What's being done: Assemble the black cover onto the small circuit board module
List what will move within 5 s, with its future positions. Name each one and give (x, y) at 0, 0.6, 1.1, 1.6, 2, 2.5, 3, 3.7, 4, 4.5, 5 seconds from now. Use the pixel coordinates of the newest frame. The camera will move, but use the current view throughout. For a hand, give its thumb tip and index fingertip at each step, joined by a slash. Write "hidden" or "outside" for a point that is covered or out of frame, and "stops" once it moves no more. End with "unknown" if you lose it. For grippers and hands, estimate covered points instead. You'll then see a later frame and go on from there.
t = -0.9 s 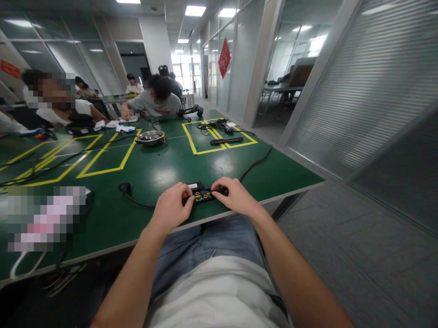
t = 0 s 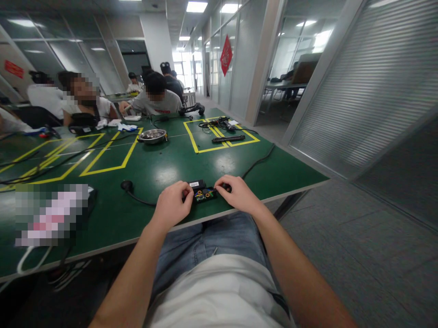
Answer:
black plastic cover with white label: (197, 184) (194, 183) (207, 189) (194, 180) (199, 183) (199, 183) (199, 183) (205, 184) (208, 189) (204, 185) (198, 184)
left hand: (190, 193)/(191, 198) (188, 187)/(193, 184) (200, 195)/(205, 192) (189, 187)/(189, 182) (192, 193)/(192, 196) (193, 189)/(193, 195) (192, 191)/(194, 192) (197, 190)/(203, 185) (201, 196)/(208, 192) (197, 192)/(201, 185) (192, 193)/(193, 194)

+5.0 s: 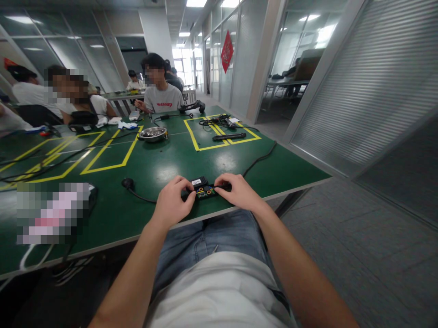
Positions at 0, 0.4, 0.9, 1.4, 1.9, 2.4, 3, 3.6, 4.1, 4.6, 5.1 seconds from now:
black plastic cover with white label: (199, 182) (199, 182) (199, 182) (198, 181) (202, 179) (205, 184) (197, 181) (197, 181) (197, 181) (198, 177) (210, 188)
left hand: (192, 191)/(193, 192) (194, 191)/(194, 196) (192, 191)/(193, 195) (193, 189)/(198, 185) (195, 186)/(200, 181) (198, 189)/(202, 185) (193, 193)/(193, 195) (193, 190)/(193, 194) (196, 189)/(197, 191) (193, 183)/(197, 178) (204, 195)/(209, 189)

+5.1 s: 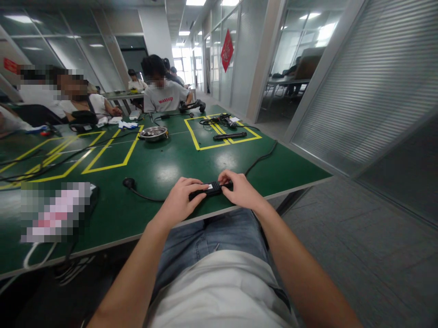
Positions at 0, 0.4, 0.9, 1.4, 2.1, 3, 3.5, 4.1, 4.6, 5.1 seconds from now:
black plastic cover with white label: (211, 187) (200, 180) (200, 180) (200, 180) (195, 175) (210, 186) (202, 180) (202, 179) (201, 179) (210, 186)
left hand: (205, 194)/(210, 188) (191, 185)/(194, 184) (196, 193)/(196, 194) (196, 191)/(198, 190) (190, 183)/(194, 175) (204, 194)/(210, 189) (192, 184)/(196, 183) (194, 188)/(194, 191) (191, 184)/(198, 181) (201, 189)/(207, 185)

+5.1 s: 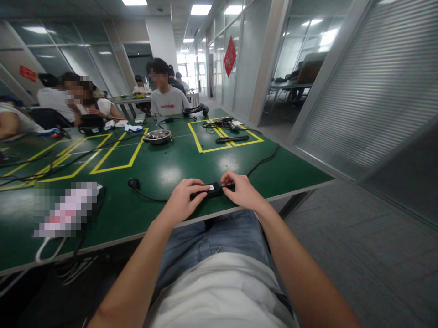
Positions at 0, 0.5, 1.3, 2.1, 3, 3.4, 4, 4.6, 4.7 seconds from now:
black plastic cover with white label: (212, 188) (212, 186) (206, 182) (206, 182) (212, 189) (209, 182) (203, 182) stops
left hand: (203, 191)/(209, 187) (204, 192)/(209, 187) (197, 195)/(198, 196) (197, 192)/(200, 192) (204, 194)/(210, 189) (200, 189)/(204, 183) (198, 194)/(199, 195) stops

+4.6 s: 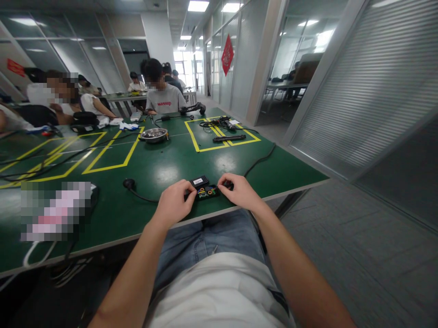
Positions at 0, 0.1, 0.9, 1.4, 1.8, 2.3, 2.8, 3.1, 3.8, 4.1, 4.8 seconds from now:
left hand: (193, 192)/(193, 197) (193, 192)/(195, 196) (199, 188)/(204, 184) (193, 186)/(194, 183) (190, 185)/(194, 185) (194, 196)/(195, 197) (193, 193)/(193, 198) (190, 187)/(198, 182) (198, 192)/(205, 188) (198, 190)/(203, 185) (194, 192)/(195, 194)

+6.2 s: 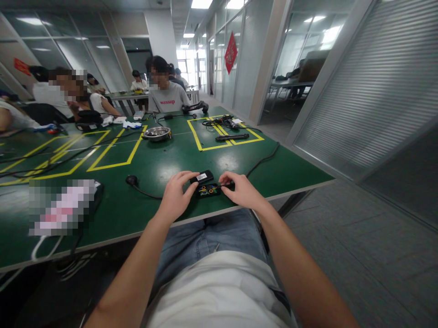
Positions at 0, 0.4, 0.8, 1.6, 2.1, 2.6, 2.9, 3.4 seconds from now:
black plastic cover with white label: (204, 176) (211, 187) (211, 185) (202, 181) (202, 181) (202, 181) (202, 180) (211, 186)
left hand: (196, 183)/(201, 177) (202, 193)/(207, 190) (201, 189)/(205, 186) (197, 192)/(198, 194) (196, 189)/(200, 192) (194, 188)/(198, 190) (193, 184)/(197, 180) (202, 191)/(207, 188)

